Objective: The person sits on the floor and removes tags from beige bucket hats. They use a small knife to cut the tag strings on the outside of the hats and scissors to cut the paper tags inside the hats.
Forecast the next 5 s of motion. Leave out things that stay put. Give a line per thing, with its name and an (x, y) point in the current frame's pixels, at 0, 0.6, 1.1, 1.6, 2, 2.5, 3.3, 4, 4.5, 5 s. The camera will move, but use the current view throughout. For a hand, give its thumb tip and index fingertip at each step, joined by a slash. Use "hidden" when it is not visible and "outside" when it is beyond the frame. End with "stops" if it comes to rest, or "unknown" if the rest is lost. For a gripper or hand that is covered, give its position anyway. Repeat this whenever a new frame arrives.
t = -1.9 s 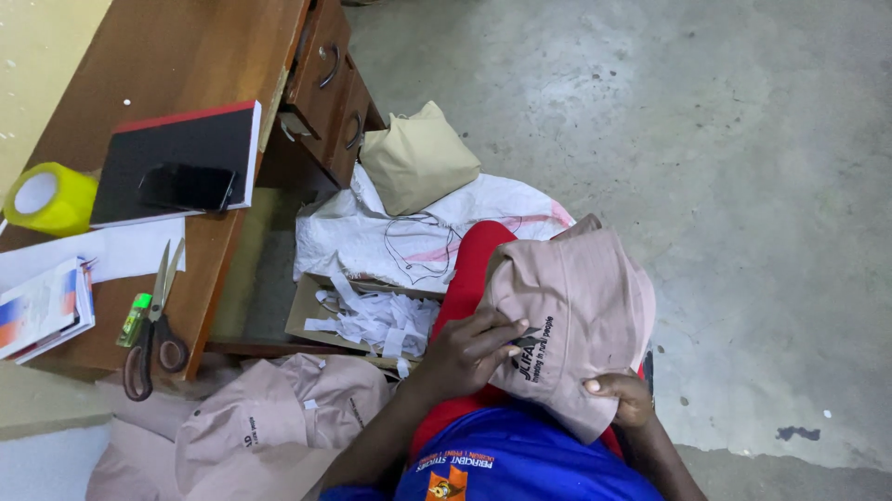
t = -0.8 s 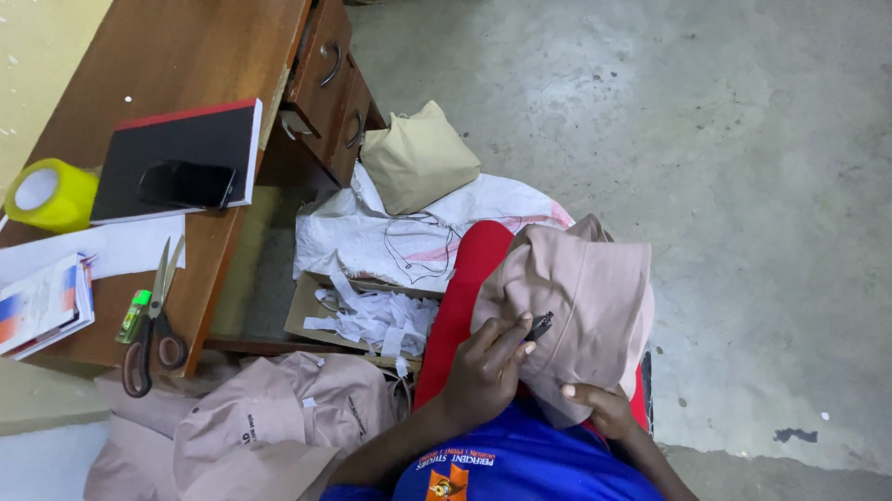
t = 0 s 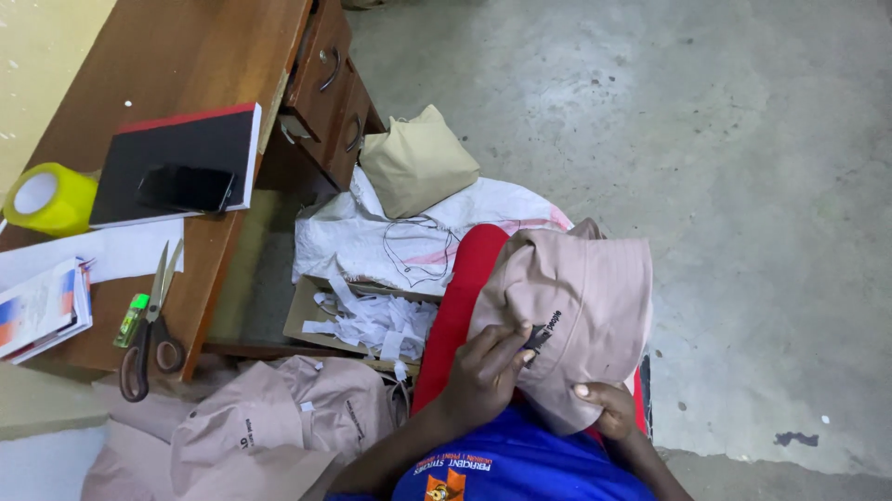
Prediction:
beige bucket hat: (567, 323) (571, 320) (567, 317) (568, 306) (562, 314) (558, 314) (559, 320) (557, 321) (563, 322) (633, 298)
purple thread snips: (531, 341) (530, 346) (514, 348) (499, 350) (487, 351) (497, 339) (503, 344) (508, 339) (411, 303) (321, 302)
left hand: (521, 349)/(527, 326) (519, 347)/(533, 328) (528, 445)/(559, 434) (505, 340)/(530, 323) (493, 347)/(507, 313) (502, 350)/(500, 300) (499, 347)/(512, 326) (504, 344)/(517, 328) (432, 302)/(425, 271) (185, 281)/(184, 276)
right hand: (577, 401)/(577, 387) (579, 392)/(570, 380) (600, 379)/(567, 367) (586, 364)/(565, 352) (595, 361)/(578, 355) (595, 357)/(599, 373) (598, 353)/(588, 358) (600, 356)/(587, 357) (610, 353)/(606, 344) (668, 349)/(664, 317)

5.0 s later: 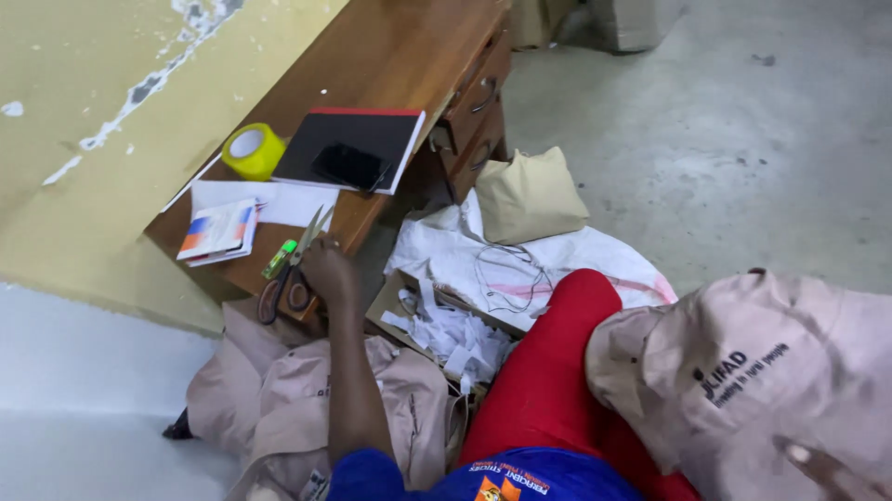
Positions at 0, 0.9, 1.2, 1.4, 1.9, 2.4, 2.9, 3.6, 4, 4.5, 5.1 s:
beige bucket hat: (767, 383) (625, 377) (623, 383) (636, 389) (647, 392) (644, 394) (676, 364) (663, 367) (661, 379) (642, 350) (644, 357)
purple thread snips: (439, 292) (326, 259) stops
white paper tag piece: hidden (605, 393) (601, 409) (619, 414) (635, 416) (626, 409) (652, 348) (679, 344) (669, 354) (658, 328) (653, 335)
left hand: (332, 241)/(331, 237) (596, 384)/(597, 370) (616, 393)/(615, 390) (626, 400)/(623, 399) (630, 397)/(624, 393) (618, 387)/(618, 371) (616, 381)/(614, 369) (651, 341)/(676, 316) (652, 367)/(652, 355) (610, 344)/(622, 332) (609, 369)/(606, 374)
right hand: (800, 449)/(799, 415) (634, 369)/(655, 361) (631, 376)/(641, 360) (620, 388)/(634, 362) (654, 390)/(650, 377) (654, 371)/(652, 369) (712, 383)/(706, 388) (617, 380)/(623, 363) (655, 346)/(660, 330) (644, 314)/(649, 314) (641, 312)/(641, 336)

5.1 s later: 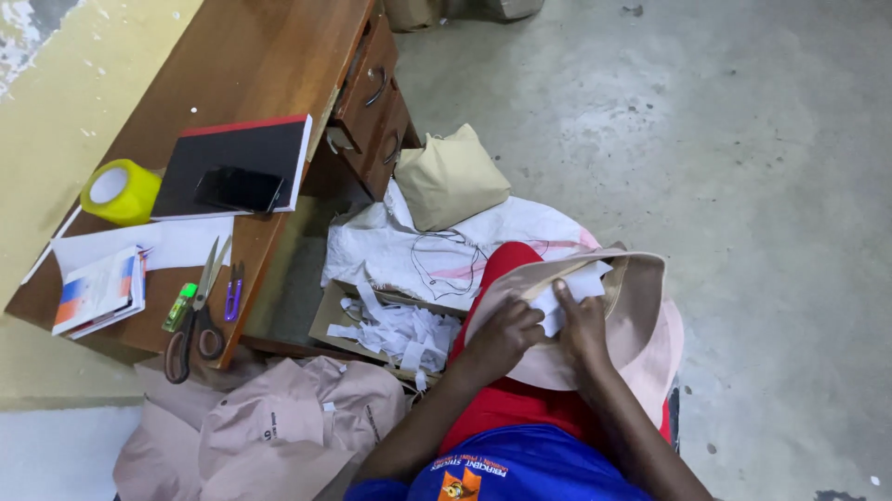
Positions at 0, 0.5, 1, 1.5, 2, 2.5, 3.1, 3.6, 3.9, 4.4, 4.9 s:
beige bucket hat: (564, 317) (614, 317) (612, 304) (602, 291) (603, 284) (613, 276) (605, 279) (599, 281) (600, 281) (591, 287) (590, 285)
large black-handled scissors: (197, 309) (197, 309) (198, 304) (205, 316) (548, 401) (543, 370) (550, 361) (562, 352) (558, 348) (554, 345) (550, 347)
white paper tag piece: (569, 295) (632, 296) (601, 278) (602, 273) (602, 270) (614, 258) (605, 260) (602, 264) (602, 264) (591, 274) (588, 273)
left hand: (537, 336)/(535, 342) (427, 312)/(437, 298) (203, 330)/(179, 338) (197, 356)/(187, 358) (512, 432)/(528, 409) (518, 415)/(531, 416) (537, 397)/(549, 398) (556, 389)/(565, 394) (548, 384)/(555, 390) stops
right hand: (553, 276)/(559, 298) (638, 265)/(624, 274) (601, 278)/(612, 270) (602, 264)/(607, 260) (610, 262)/(609, 265) (624, 249)/(617, 259) (617, 253)/(618, 249) (613, 257)/(611, 263) (613, 258)/(609, 264) (600, 266)/(599, 279) (591, 263)/(595, 266)

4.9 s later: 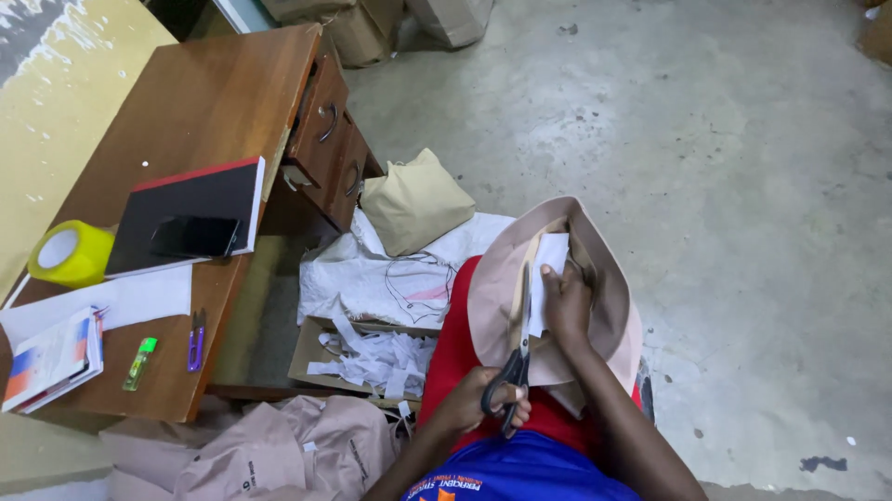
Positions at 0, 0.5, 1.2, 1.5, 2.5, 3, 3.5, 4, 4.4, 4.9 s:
beige bucket hat: (549, 289) (539, 298) (547, 294) (541, 293) (534, 315) (514, 309) (519, 297) (518, 300) (516, 303) (514, 311)
large black-handled scissors: (520, 355) (512, 342) (461, 369) (404, 287) (439, 293) (458, 356) (466, 390) (486, 371) (482, 374) (458, 373)
white paper tag piece: (546, 278) (532, 289) (546, 299) (522, 309) (535, 315) (510, 303) (518, 291) (517, 304) (522, 307) (521, 330)
left hand: (522, 392)/(525, 397) (513, 378)/(520, 383) (461, 385)/(457, 378) (444, 319)/(412, 291) (474, 326)/(463, 321) (466, 407)/(462, 399) (456, 439)/(453, 451) (489, 411)/(489, 420) (487, 412)/(478, 420) (426, 407)/(419, 417)
right hand: (547, 268)/(552, 271) (539, 279)/(541, 278) (556, 285)/(554, 265) (534, 276)/(506, 275) (520, 354)/(531, 326) (502, 321)/(511, 338) (514, 308)/(505, 307) (516, 316)/(507, 301) (529, 319)/(518, 309) (520, 315)/(526, 326)

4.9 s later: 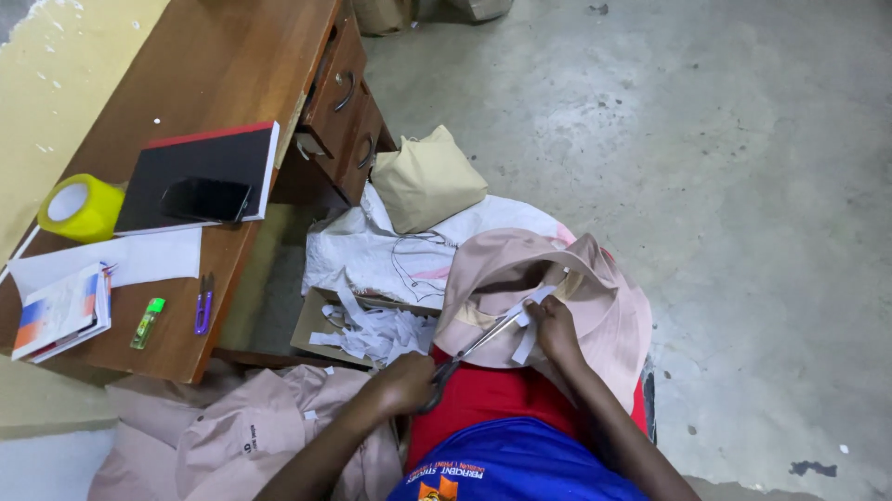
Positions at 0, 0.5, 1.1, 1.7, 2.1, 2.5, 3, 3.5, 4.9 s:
beige bucket hat: (523, 298) (523, 300) (515, 301) (516, 304) (534, 277) (518, 279) (538, 281) (547, 286) (531, 280)
large black-handled scissors: (463, 355) (472, 352) (487, 338) (468, 330) (467, 330) (495, 322) (498, 343) (493, 359) (437, 289)
white paper tag piece: (528, 317) (525, 324) (520, 331) (537, 330) (549, 313) (506, 287) (531, 317) (551, 294) (533, 326)
left hand: (429, 386)/(421, 394) (465, 390)/(446, 395) (468, 375)/(452, 375) (437, 351)/(431, 344) (413, 359)/(417, 357) (497, 365)/(492, 358) (488, 399)/(489, 393) (479, 405)/(478, 413) (476, 293)/(453, 287)
right hand: (529, 302)/(534, 314) (521, 310)/(538, 323) (516, 319)/(531, 327) (550, 297)/(539, 302) (551, 292)/(559, 297) (512, 282)/(513, 290) (529, 289)/(532, 301) (547, 269)/(556, 288) (521, 309)/(525, 315)

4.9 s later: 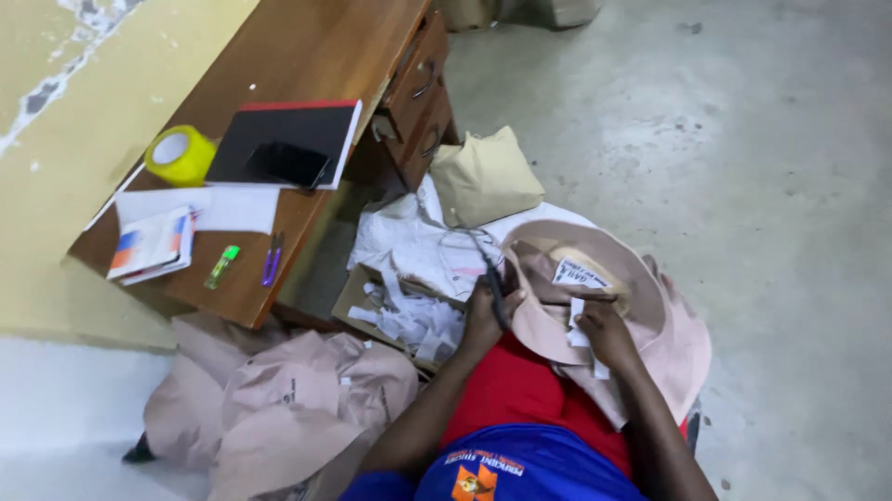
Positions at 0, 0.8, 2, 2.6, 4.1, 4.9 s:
beige bucket hat: (583, 289) (85, 471) (165, 364) stops
beige bucket hat: (669, 355) (669, 355) (616, 337) (614, 335) (598, 344) (619, 368)
purple thread snips: (272, 259) (272, 259) (272, 259) (272, 259) (506, 318) (514, 317)
large black-handled scissors: (492, 278) (85, 346) (392, 279) (215, 262) (254, 253) (254, 253)
white paper tag piece: (581, 334) (560, 364) hidden hidden hidden hidden
left hand: (531, 289)/(508, 280) (136, 396)/(82, 404) (414, 294)/(393, 299) (235, 290)/(220, 292) (530, 326)/(521, 326) (541, 321)/(535, 322)
right hand: (572, 315)/(574, 322) (550, 348)/(541, 337) (654, 324)/(659, 314) (666, 329)/(669, 332) (677, 352)/(646, 346) (640, 363)/(623, 353)

